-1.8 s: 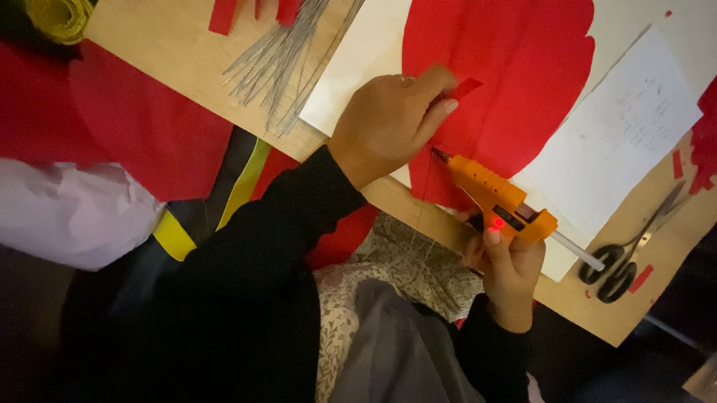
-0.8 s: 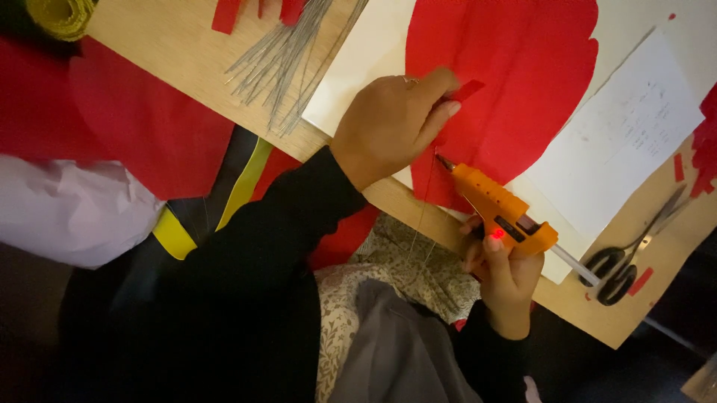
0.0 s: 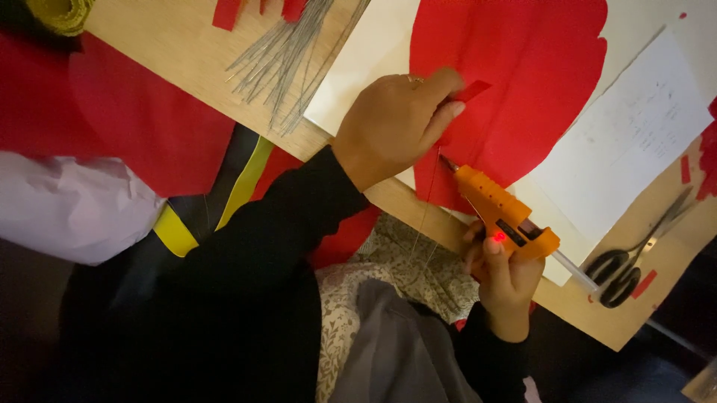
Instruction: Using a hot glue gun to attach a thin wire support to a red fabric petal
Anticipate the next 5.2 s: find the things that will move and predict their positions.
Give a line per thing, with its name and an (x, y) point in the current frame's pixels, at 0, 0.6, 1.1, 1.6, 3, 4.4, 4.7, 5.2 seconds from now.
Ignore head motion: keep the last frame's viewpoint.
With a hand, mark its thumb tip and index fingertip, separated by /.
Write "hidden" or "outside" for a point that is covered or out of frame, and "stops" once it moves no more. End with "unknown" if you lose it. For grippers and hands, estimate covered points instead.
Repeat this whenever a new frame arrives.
orange hot glue gun: (502, 210) (502, 211) (503, 213) (499, 215) (495, 220) (497, 224) stops
right hand: (491, 238)/(481, 235) (492, 238)/(479, 251) (492, 238)/(475, 252) (489, 239)/(482, 226) (485, 245)/(476, 238) (487, 250)/(483, 241) (485, 253)/(487, 235) (486, 255)/(480, 250)

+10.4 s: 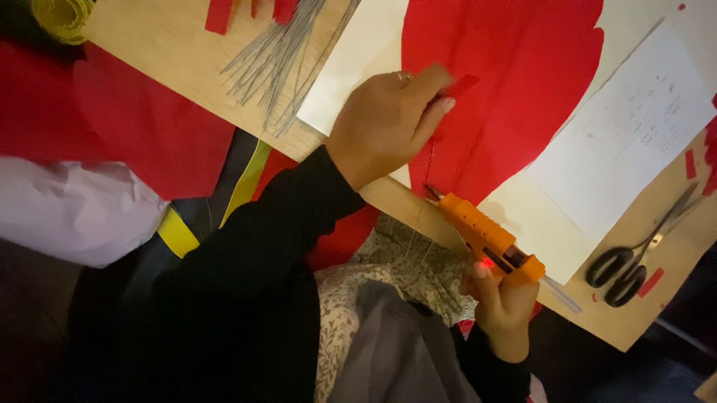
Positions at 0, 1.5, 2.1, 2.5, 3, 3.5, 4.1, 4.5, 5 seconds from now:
right hand: (479, 263)/(474, 250) (479, 269)/(466, 295) (480, 268)/(476, 256) (479, 268)/(469, 275) (482, 270)/(474, 275) (480, 268)/(469, 271) (479, 266)/(469, 265) (479, 267)/(472, 259) (483, 269)/(474, 269)

